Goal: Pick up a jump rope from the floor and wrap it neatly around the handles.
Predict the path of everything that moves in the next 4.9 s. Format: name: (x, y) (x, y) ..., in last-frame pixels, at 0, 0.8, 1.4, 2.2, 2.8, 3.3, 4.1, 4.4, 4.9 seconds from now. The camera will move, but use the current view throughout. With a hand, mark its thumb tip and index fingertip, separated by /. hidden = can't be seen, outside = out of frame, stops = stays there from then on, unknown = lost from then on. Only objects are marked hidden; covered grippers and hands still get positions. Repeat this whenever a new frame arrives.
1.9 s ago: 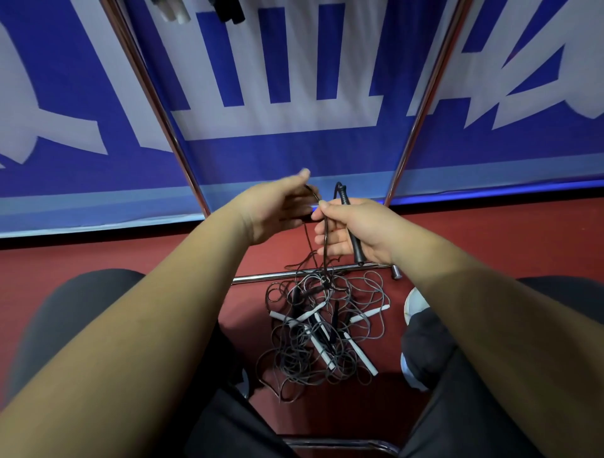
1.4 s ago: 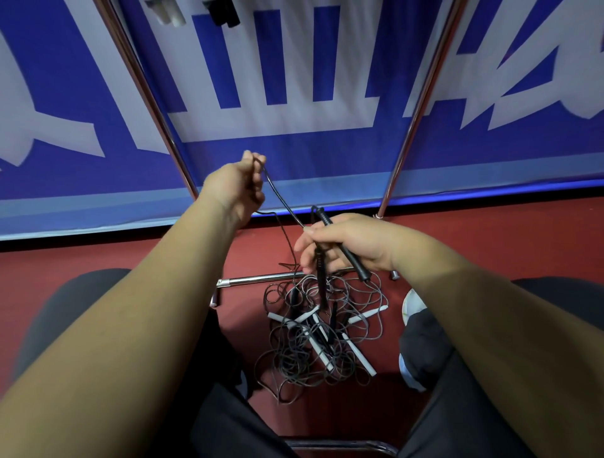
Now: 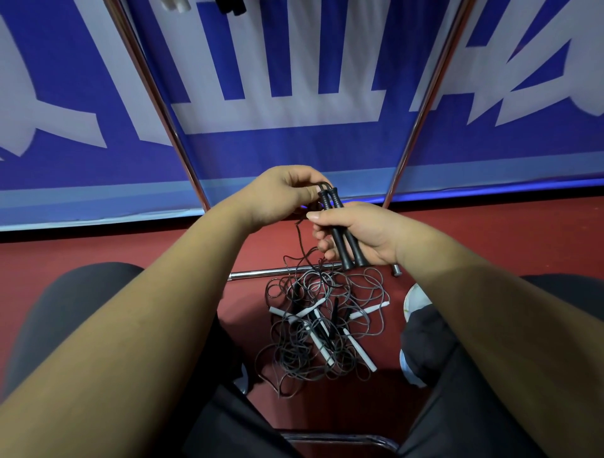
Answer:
black jump rope: (340, 227) (332, 201) (328, 199) (328, 199) (355, 166) (390, 150) (322, 229) (318, 248) (344, 197)
left hand: (318, 192)/(328, 194) (311, 171)/(312, 180) (328, 173)/(316, 177) (314, 155)/(313, 170) (324, 226)/(337, 225) (336, 196)/(337, 205) (303, 203)/(317, 199) (318, 214)/(328, 201) (314, 208)/(313, 198)
right hand: (306, 219)/(315, 228) (319, 212)/(319, 215) (308, 220)/(305, 209) (308, 219)/(311, 220) (331, 176)/(318, 172) (367, 157)/(358, 148) (319, 259)/(306, 266) (318, 281)/(315, 292) (331, 222)/(329, 212)

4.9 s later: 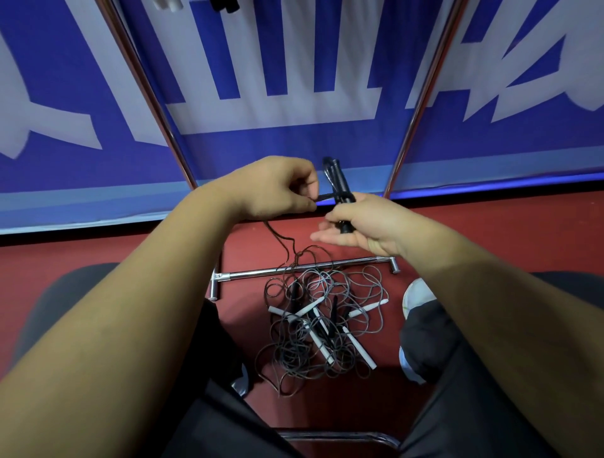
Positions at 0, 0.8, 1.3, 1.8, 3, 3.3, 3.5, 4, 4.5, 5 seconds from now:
black jump rope: (341, 195) (328, 194) (325, 189) (335, 182) (319, 206) (320, 219) (321, 218) (325, 220) (338, 189) (348, 177)
left hand: (311, 207)/(309, 197) (324, 151)/(319, 172) (323, 148)/(316, 172) (316, 142)/(308, 175) (305, 211)/(310, 210) (311, 204)/(320, 202) (307, 205)/(315, 202) (314, 203)/(326, 193) (313, 212)/(311, 217) (321, 190)/(320, 199)
right hand: (328, 221)/(326, 211) (312, 210)/(316, 208) (311, 205)/(315, 203) (331, 200)/(324, 197) (323, 223)/(329, 229) (320, 240)/(316, 240) (319, 238)/(327, 241) (319, 238)/(322, 235) (344, 167)/(331, 202) (346, 173)/(344, 184)

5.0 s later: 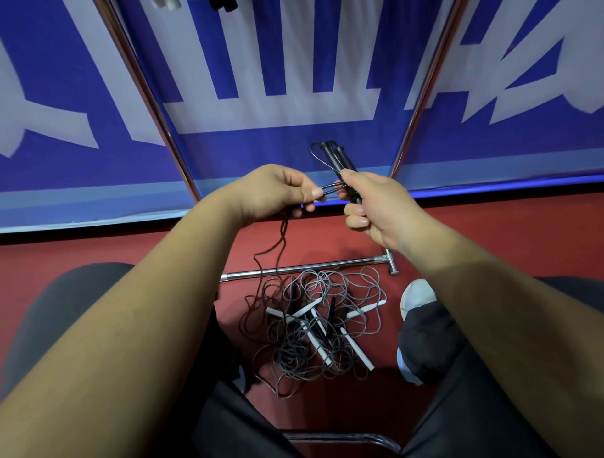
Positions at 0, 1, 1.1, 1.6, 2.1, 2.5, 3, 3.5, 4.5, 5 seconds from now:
black jump rope: (346, 178) (329, 196) (330, 194) (331, 188) (340, 181) (345, 176) (353, 163) outside (325, 141) (310, 188)
left hand: (319, 191)/(318, 200) (318, 152)/(318, 172) (319, 151)/(319, 171) (322, 148)/(320, 171) (315, 144)/(319, 177) (313, 204)/(316, 214) (302, 209)/(295, 208) outside (298, 171)/(309, 174) (290, 162)/(306, 153)
right hand: (344, 174)/(342, 185) (326, 193)/(322, 203) (328, 192)/(321, 203) (330, 192)/(328, 200) (336, 181)/(331, 193) (343, 172)/(335, 184) (349, 159)/(341, 170) outside (326, 131)/(306, 147) (307, 187)/(295, 205)

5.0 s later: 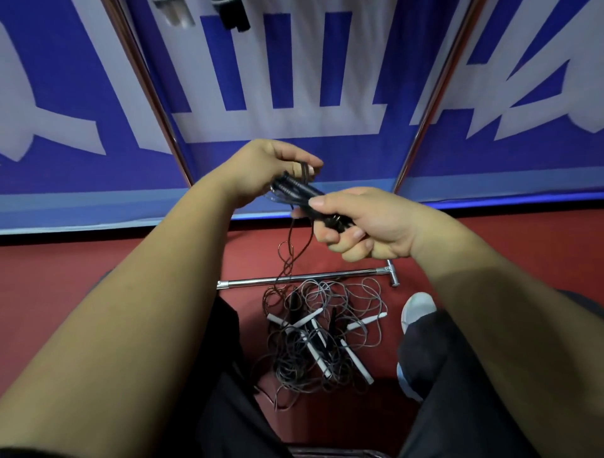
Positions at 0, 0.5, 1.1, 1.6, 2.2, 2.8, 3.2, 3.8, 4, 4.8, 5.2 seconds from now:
black jump rope: (316, 204) (320, 218) (337, 190) (329, 191) (328, 196) (330, 192) (348, 177) (343, 182) (334, 189) (316, 248) (332, 217)
left hand: (297, 178)/(313, 169) (307, 185)/(316, 175) (301, 201)/(302, 195) (319, 153)/(326, 158) (318, 148)/(321, 179) (319, 145)/(319, 174) (314, 175)/(321, 188) (295, 209)/(310, 211) (295, 212)/(302, 220) (297, 203)/(314, 196) (303, 214)/(305, 205)
right hand: (313, 205)/(301, 222) (316, 220)/(322, 229) (342, 164)/(327, 198) (328, 179)/(317, 189) (327, 191)/(321, 200) (323, 191)/(319, 199) (343, 171)/(345, 186) (341, 170)/(328, 184) (331, 179)/(326, 191) (308, 245)/(313, 253) (327, 217)/(326, 223)

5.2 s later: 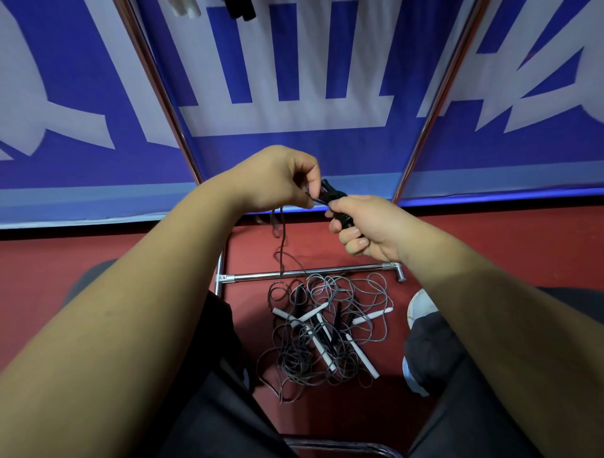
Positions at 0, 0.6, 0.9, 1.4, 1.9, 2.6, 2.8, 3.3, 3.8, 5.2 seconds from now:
black jump rope: (338, 208) (342, 188) (347, 184) (339, 195) (339, 198) (342, 186) (346, 189) (343, 184) (345, 177) (330, 232)
left hand: (308, 204)/(310, 195) (316, 196)/(318, 207) (337, 165)/(323, 189) (325, 148)/(321, 174) (320, 147)/(314, 178) (320, 130)/(313, 164) (325, 134)/(312, 169) (328, 138)/(314, 167) (316, 129)/(318, 167) (325, 192)/(332, 185)
right hand: (332, 208)/(331, 214) (350, 155)/(335, 194) (345, 163)/(338, 191) (330, 183)/(328, 193) (326, 180)/(323, 192) (334, 174)/(330, 189) (336, 180)/(332, 194) (339, 172)/(331, 190) (342, 172)/(335, 182) (318, 235)/(323, 238)

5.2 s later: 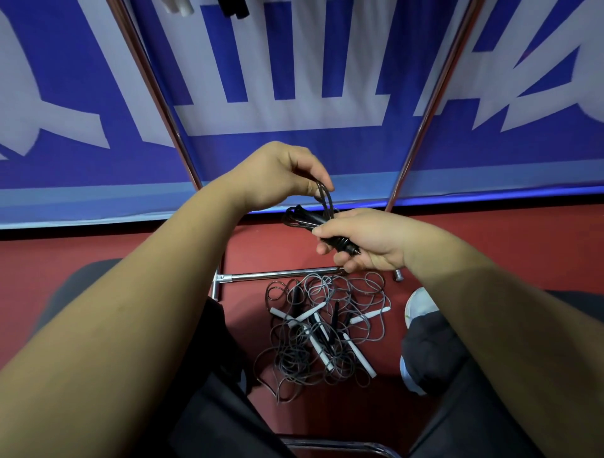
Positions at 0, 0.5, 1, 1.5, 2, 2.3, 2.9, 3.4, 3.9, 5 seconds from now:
black jump rope: (325, 231) (336, 195) (354, 189) (351, 185) (335, 194) (329, 212) (333, 212) (336, 207) (328, 247) (355, 192)
left hand: (320, 191)/(327, 184) (305, 213)/(303, 205) (322, 166)/(325, 191) (317, 207)/(317, 211) (311, 150)/(320, 175) (322, 171)/(301, 194) (322, 152)/(309, 184) (324, 149)/(307, 185) (321, 188)/(335, 212) (317, 176)/(325, 196)
right hand: (313, 235)/(318, 237) (321, 185)/(329, 199) (351, 172)/(347, 193) (341, 167)/(344, 182) (325, 198)/(333, 209) (317, 216)/(317, 224) (321, 205)/(308, 221) (324, 199)/(315, 217) (317, 255)/(321, 252) (350, 165)/(344, 194)

